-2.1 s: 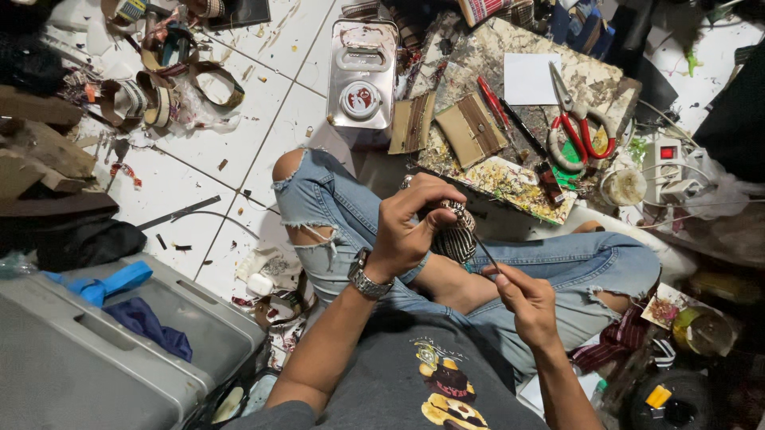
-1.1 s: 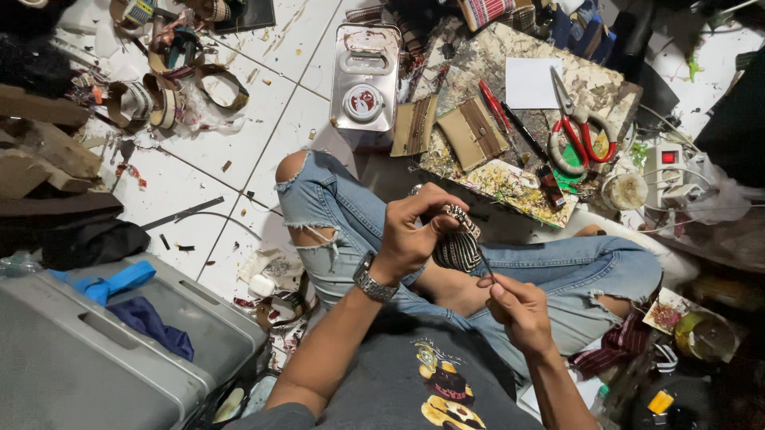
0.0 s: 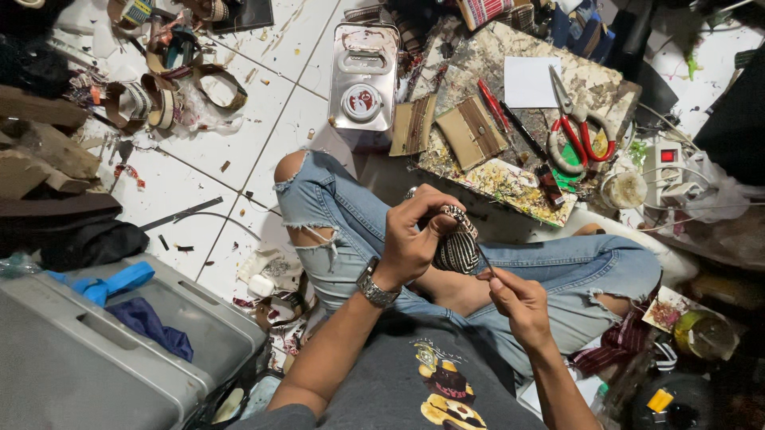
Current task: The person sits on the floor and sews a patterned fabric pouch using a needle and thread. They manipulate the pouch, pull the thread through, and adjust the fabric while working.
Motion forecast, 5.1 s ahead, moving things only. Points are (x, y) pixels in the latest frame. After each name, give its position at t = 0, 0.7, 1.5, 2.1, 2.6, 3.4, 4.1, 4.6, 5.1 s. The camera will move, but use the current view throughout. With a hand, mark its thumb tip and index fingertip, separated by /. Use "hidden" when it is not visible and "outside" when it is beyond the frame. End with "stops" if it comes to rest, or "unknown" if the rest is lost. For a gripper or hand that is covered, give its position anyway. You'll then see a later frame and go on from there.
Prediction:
striped patterned fabric pouch: (457, 242) (452, 236) (461, 246) (454, 251) (454, 246) (444, 251) (441, 251) (399, 222) (435, 181)
long thin metal needle tool: (484, 258) (481, 254) (475, 278) (483, 267) (483, 269) (477, 265) (473, 268) (449, 255) (473, 246)
left hand: (455, 213)/(460, 207) (453, 210)/(456, 203) (459, 222)/(461, 211) (445, 218)/(458, 215) (444, 213)/(460, 210) (426, 212)/(446, 215) (431, 215)/(448, 219) (379, 177)/(393, 191) (404, 189)/(422, 143)
right hand: (494, 281)/(480, 279) (496, 282)/(482, 278) (479, 292)/(470, 299) (491, 288)/(478, 278) (493, 287)/(476, 278) (493, 290)/(477, 292) (487, 294)/(472, 293) (473, 286)/(461, 285) (481, 271)/(468, 263)

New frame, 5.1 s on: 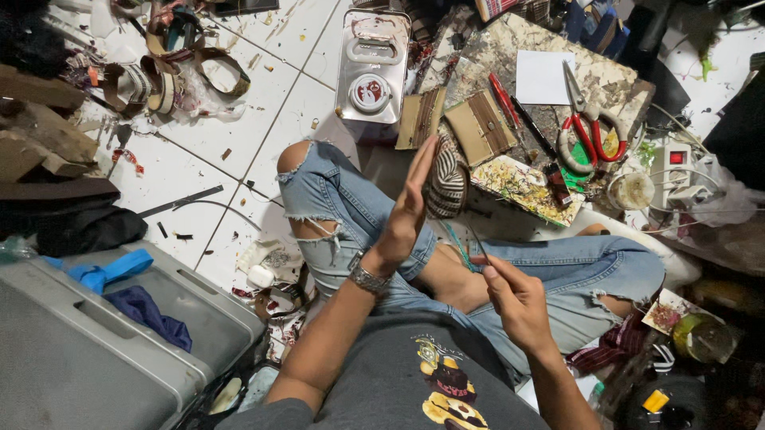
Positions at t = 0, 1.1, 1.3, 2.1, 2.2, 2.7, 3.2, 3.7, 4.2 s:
striped patterned fabric pouch: (446, 178) (442, 200) (443, 202) (444, 210) (446, 211) (453, 220) (448, 214) stops
long thin metal needle tool: (479, 245) (465, 213) (467, 218) (459, 215) (462, 217) (463, 219) (455, 222) (452, 221) (450, 218)
left hand: (415, 186)/(433, 138) (417, 165)/(446, 170) (422, 175)/(446, 174) (407, 180)/(403, 210) (411, 181)/(406, 212) (428, 193)/(419, 220) (419, 179)/(449, 176) (408, 167)/(417, 204) (407, 170)/(396, 203)
right hand: (487, 270)/(474, 261) (516, 275)/(501, 236) (516, 277)/(499, 237) (504, 277)/(492, 244) (508, 282)/(494, 245) (503, 280)/(489, 242) (483, 276)/(479, 247) (494, 279)/(483, 245) (491, 277)/(480, 243)

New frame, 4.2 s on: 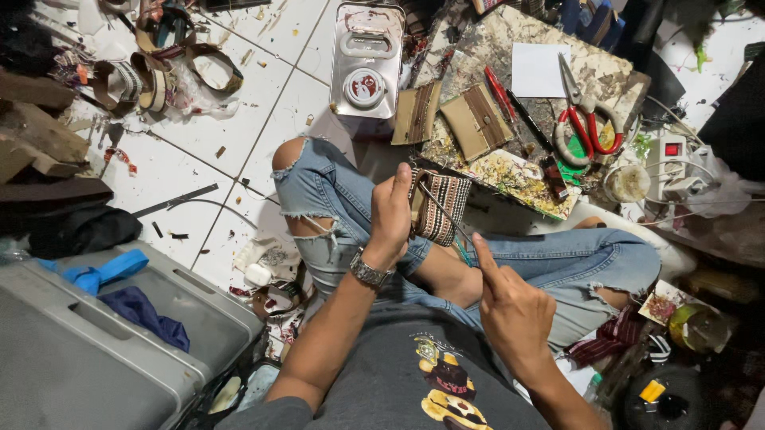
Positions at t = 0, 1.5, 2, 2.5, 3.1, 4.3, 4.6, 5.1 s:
striped patterned fabric pouch: (440, 207) (447, 219) (460, 225) (453, 222) (456, 221) (460, 228) (458, 228) (469, 230)
long thin metal needle tool: (447, 214) (468, 233) (467, 245) (464, 232) (478, 241) (486, 244) (488, 246) (503, 241)
left hand: (403, 166)/(392, 200) (422, 185)/(448, 182) (433, 206)/(459, 198) (428, 198)/(452, 188) (439, 200)/(456, 189) (442, 211)/(463, 201) (439, 206)/(461, 202) (453, 209)/(470, 205)
right hand: (488, 272)/(477, 239) (490, 266)/(481, 244) (474, 273)/(477, 253) (491, 262)/(484, 248) (491, 262)/(485, 249) (501, 262)/(493, 252) (506, 262)/(498, 254) (528, 256)/(513, 247)

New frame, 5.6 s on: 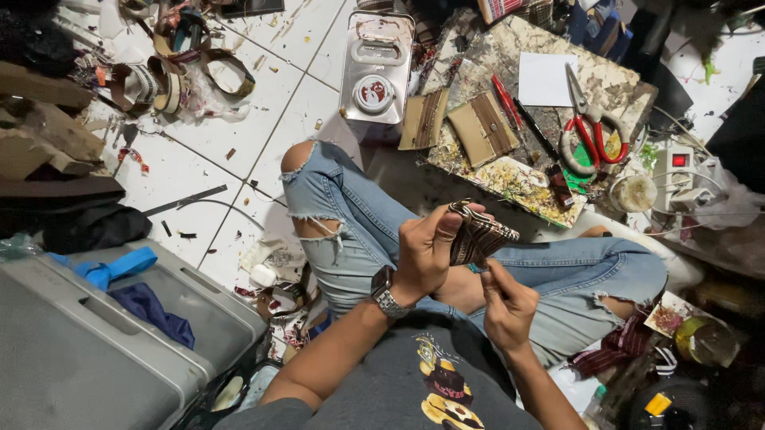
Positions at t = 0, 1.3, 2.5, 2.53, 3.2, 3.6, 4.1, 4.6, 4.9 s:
striped patterned fabric pouch: (479, 235) (479, 188) (452, 192) (452, 192) (448, 239) (451, 234) (446, 248) (457, 247) (444, 242)
long thin metal needle tool: (483, 256) (496, 239) (481, 228) (481, 228) (485, 256) (486, 237) (483, 252) stops
left hand: (454, 214)/(478, 211) (440, 219)/(454, 166) (455, 201)/(428, 150) (453, 200)/(426, 149) (406, 185)/(459, 206) (445, 209)/(468, 187) (431, 211)/(473, 212) (437, 225)/(463, 206) (446, 230)/(458, 210)
right hand: (489, 275)/(487, 263) (498, 263)/(491, 248) (494, 253)/(489, 238) (494, 254)/(489, 239) (489, 268)/(476, 268) (500, 260)/(488, 249) (501, 270)/(495, 265) (481, 280)/(465, 277) (496, 265)/(489, 261)

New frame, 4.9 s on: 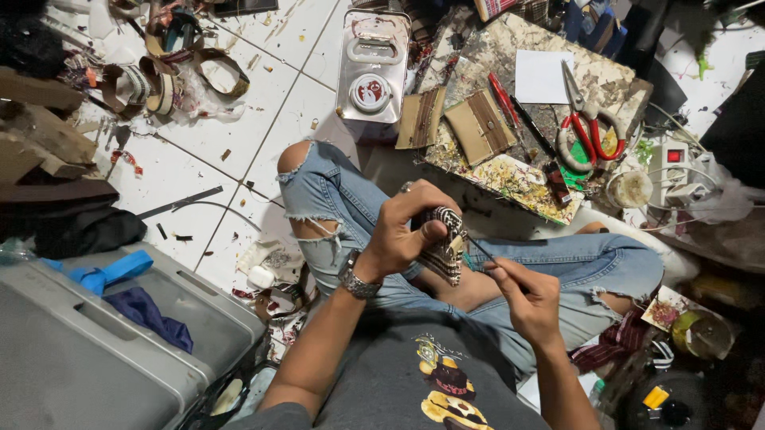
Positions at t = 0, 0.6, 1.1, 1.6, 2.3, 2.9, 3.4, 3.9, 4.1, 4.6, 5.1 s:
striped patterned fabric pouch: (445, 244) (450, 201) (467, 200) (454, 218) (446, 204) (448, 223) (453, 249) (448, 228) (446, 228) (454, 233) (368, 184)
long thin metal needle tool: (479, 247) (505, 190) (506, 156) (507, 168) (465, 222) (462, 239) (475, 262) (479, 241) (480, 236) (468, 257) (522, 197)
left hand: (446, 232)/(458, 211) (456, 205)/(458, 182) (439, 209)/(448, 202) (435, 186)/(447, 176) (428, 179)/(435, 167) (436, 194)/(443, 186) (405, 181)/(464, 202) (451, 188)/(474, 186) (449, 193)/(464, 192) (451, 201)/(465, 198) (343, 135)/(381, 145)
right hand: (495, 265)/(489, 261) (497, 245)/(489, 230) (485, 212)/(489, 206) (529, 218)/(516, 201) (500, 265)/(491, 249) (481, 265)/(468, 258) (486, 276)/(471, 286) (495, 266)/(476, 267) (496, 265)/(481, 266) (472, 274)/(458, 283) (518, 232)/(498, 244)

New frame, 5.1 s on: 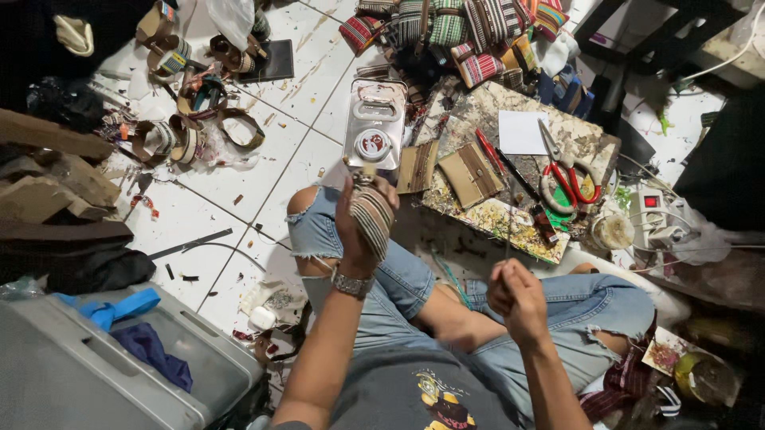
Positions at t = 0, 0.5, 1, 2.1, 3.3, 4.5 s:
striped patterned fabric pouch: (371, 219) (401, 231) (435, 252) (436, 274) (452, 287) (448, 287)
long thin metal needle tool: (509, 233) (459, 201) (472, 255) (476, 279) (476, 295) (479, 296)
left hand: (350, 177)/(382, 185) (371, 198)/(399, 192) (406, 237)/(436, 227) (424, 239)/(457, 243) (438, 256)/(459, 266) (440, 255)/(465, 264)
right hand: (508, 265)/(490, 278) (469, 250)/(451, 250) (499, 285)/(491, 272) (502, 301)/(494, 293) (487, 314)/(481, 304) (491, 315)/(484, 304)

